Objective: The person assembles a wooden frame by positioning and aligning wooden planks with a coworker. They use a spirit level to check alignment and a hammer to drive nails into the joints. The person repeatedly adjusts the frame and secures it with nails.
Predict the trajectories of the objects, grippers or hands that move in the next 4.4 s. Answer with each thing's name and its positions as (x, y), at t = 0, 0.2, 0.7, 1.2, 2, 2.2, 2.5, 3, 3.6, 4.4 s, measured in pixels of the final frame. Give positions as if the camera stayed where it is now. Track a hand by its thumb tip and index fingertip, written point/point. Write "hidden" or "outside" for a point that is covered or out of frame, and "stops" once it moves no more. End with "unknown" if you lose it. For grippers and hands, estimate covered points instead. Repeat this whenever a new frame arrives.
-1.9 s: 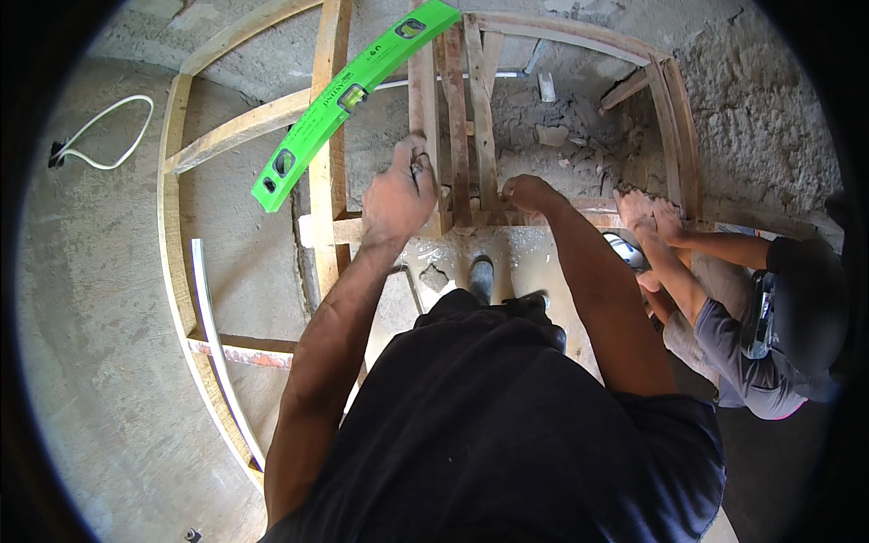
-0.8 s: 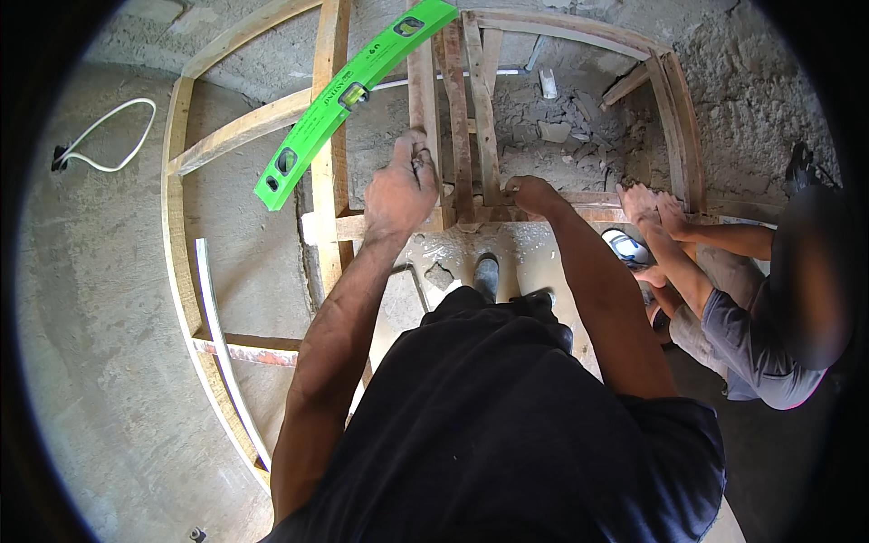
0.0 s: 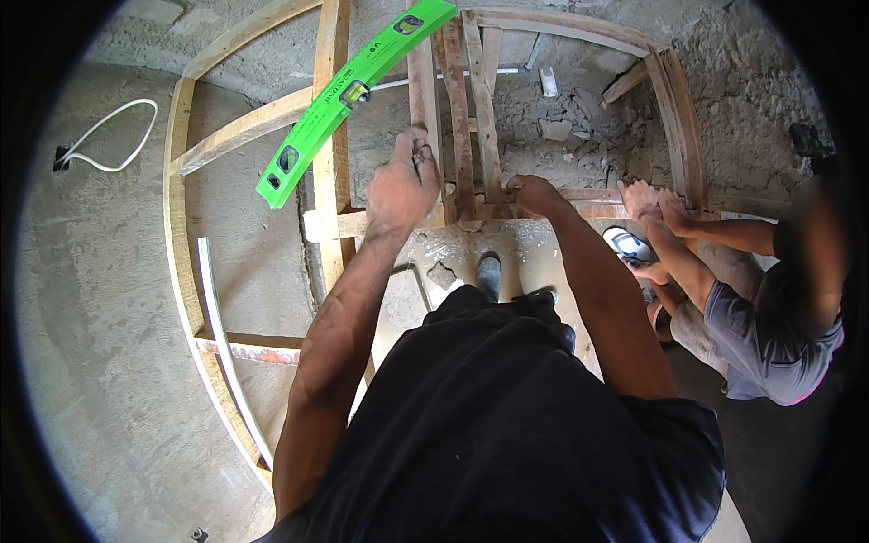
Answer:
left hand: (425, 155)/(420, 137) (425, 156)/(420, 137) (427, 156)/(422, 137) (426, 146)/(421, 131) (412, 142)/(405, 127) (407, 140)/(400, 127) (403, 137)/(394, 128) (400, 138)/(390, 131) (400, 139)/(389, 132) (380, 136)/(372, 128)
right hand: (521, 197)/(508, 187) (522, 199)/(508, 188) (519, 221)/(522, 202) (589, 303)/(588, 296) (556, 221)/(554, 190) (583, 204)/(558, 171) (619, 230)/(612, 211) (629, 331)/(629, 325) (632, 345)/(630, 344) (629, 343)/(630, 341)

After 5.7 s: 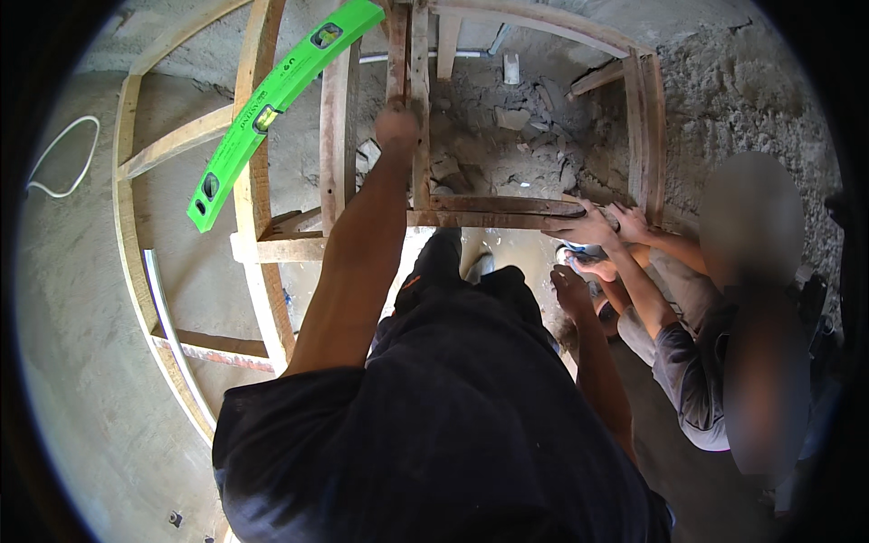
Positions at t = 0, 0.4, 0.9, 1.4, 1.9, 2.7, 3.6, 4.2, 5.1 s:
rectangular wooden frame: (532, 99) (528, 99) (528, 94) (532, 105) (531, 111) (528, 100) (573, 85) (580, 128) (638, 153)
left hand: (400, 101)/(399, 109) (388, 111)/(382, 111) (419, 139)/(385, 127) (414, 125)/(402, 128) (429, 110)/(397, 112) (415, 115)/(389, 110) (424, 79)/(393, 78) (441, 87)/(412, 83) (484, 31)/(454, 15)
right hand: (552, 275)/(554, 270) (556, 258)/(556, 254) (569, 255)/(566, 259) (576, 235)/(573, 226) (630, 156)/(650, 155) (633, 149)/(645, 154) (692, 177)/(698, 186) (682, 229)/(682, 241) (666, 308)/(680, 304)

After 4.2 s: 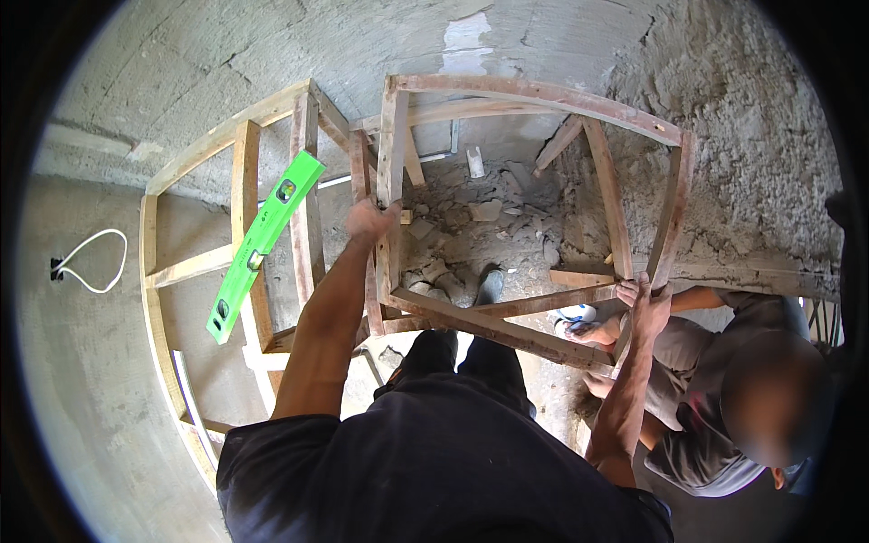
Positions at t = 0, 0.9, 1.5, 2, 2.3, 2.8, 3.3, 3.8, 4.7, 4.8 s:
rectangular wooden frame: (527, 210) (578, 216) (540, 240) (497, 241) (502, 231) (555, 233) (564, 264) (551, 280) (531, 365) (531, 379)
left hand: (399, 205)/(378, 204) (421, 146)/(397, 134) (436, 116)/(421, 104) (461, 127)/(453, 121) (461, 129)/(456, 117) (437, 144)/(414, 136) (402, 191)/(377, 171) (380, 232)/(349, 214) (345, 293)/(354, 295) (334, 294)/(352, 299)
right hand: (644, 272)/(651, 283) (630, 358)/(650, 348) (535, 383)/(543, 381) (489, 368)/(493, 368) (500, 362)/(505, 364) (588, 369)/(600, 360) (636, 355)/(641, 352) (641, 336)/(655, 323) (709, 413)/(686, 394) (706, 410)/(678, 395)

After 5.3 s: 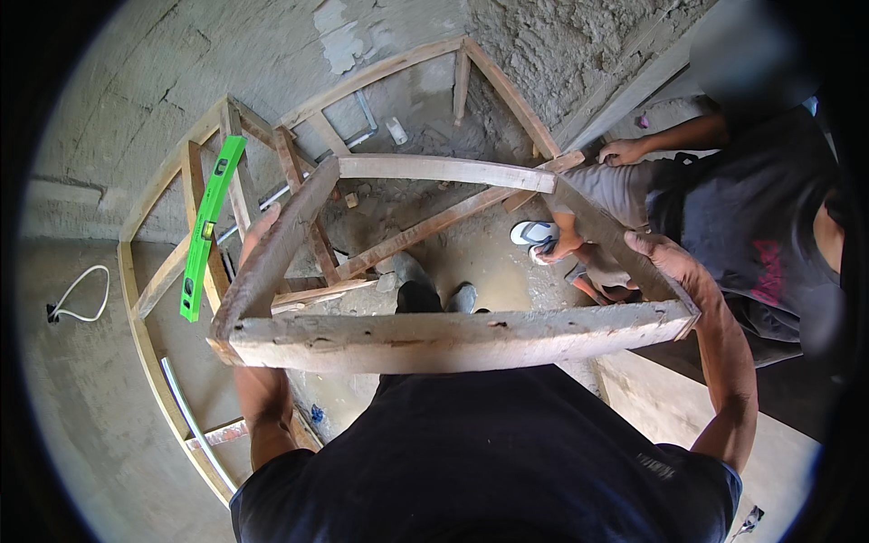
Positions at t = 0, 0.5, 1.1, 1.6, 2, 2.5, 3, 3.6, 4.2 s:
rectangular wooden frame: (451, 252) (448, 201) (427, 168) (410, 143) (412, 144) (417, 145) (410, 154) (402, 160) (396, 155)
left hand: (270, 199)/(291, 213) (283, 230)/(282, 222) (326, 222)/(306, 221) (321, 197)/(303, 200) (317, 201)/(299, 202) (313, 205)/(293, 204) (318, 202)/(300, 205) (324, 189)/(306, 193) (319, 189)/(303, 193)
right hand: (630, 232)/(615, 242) (620, 176)/(614, 147) (565, 133)/(564, 109) (526, 127)/(529, 105) (517, 127)/(520, 106) (513, 134)/(518, 110) (516, 136)/(520, 118) (526, 128)/(539, 119) (525, 121)/(527, 103)

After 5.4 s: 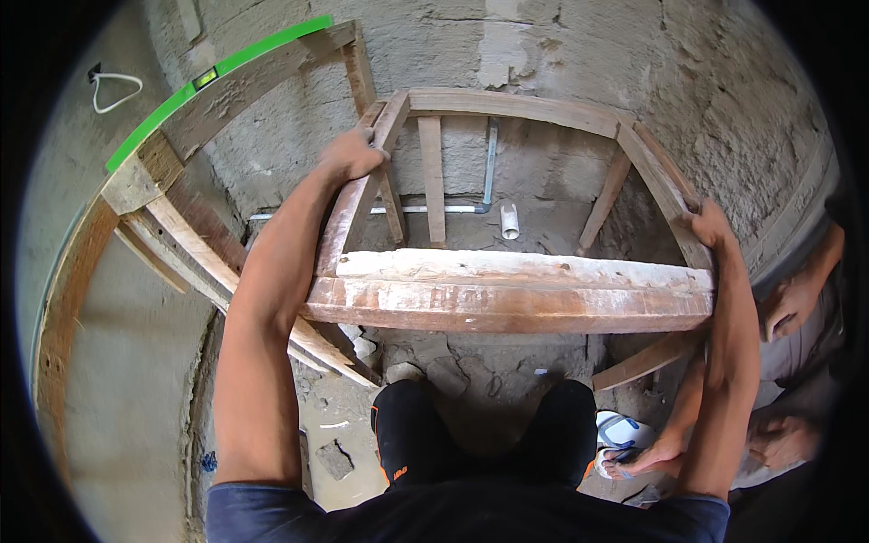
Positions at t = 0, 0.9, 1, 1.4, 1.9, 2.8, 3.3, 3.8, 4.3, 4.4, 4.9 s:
rectangular wooden frame: (519, 190) (511, 196) (510, 195) (509, 187) (539, 199) (548, 193) (553, 204) (545, 201) (520, 189) (515, 190) (504, 196)
left hand: (381, 162)/(371, 144) (389, 158)/(378, 144) (387, 159)/(376, 144) (386, 160)/(376, 139) (372, 160)/(368, 145) (354, 158)/(356, 144) (359, 158)/(358, 142) (370, 164)/(361, 144) (379, 164)/(369, 143) (380, 162)/(370, 142) (386, 153)/(370, 145)
right hand: (683, 223)/(687, 210) (691, 216)/(686, 201) (691, 217)/(686, 203) (683, 222)/(691, 214) (676, 219)/(678, 203) (664, 218)/(669, 198) (668, 214)/(675, 209) (674, 222)/(679, 211) (686, 222)/(689, 216) (687, 221)/(686, 213) (690, 217)/(687, 200)

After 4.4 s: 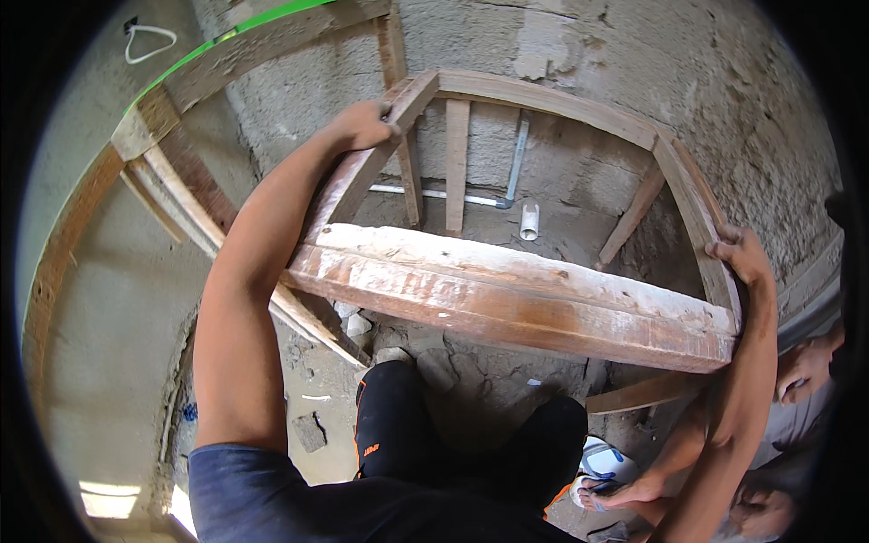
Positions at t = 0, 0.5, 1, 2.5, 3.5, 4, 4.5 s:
rectangular wooden frame: (532, 186) (522, 191) (517, 184) (529, 179) (545, 194) stops
left hand: (395, 138)/(391, 117) (404, 129)/(391, 120) (412, 130)/(396, 120) (392, 113)/(391, 99) (401, 128)/(385, 121) stops

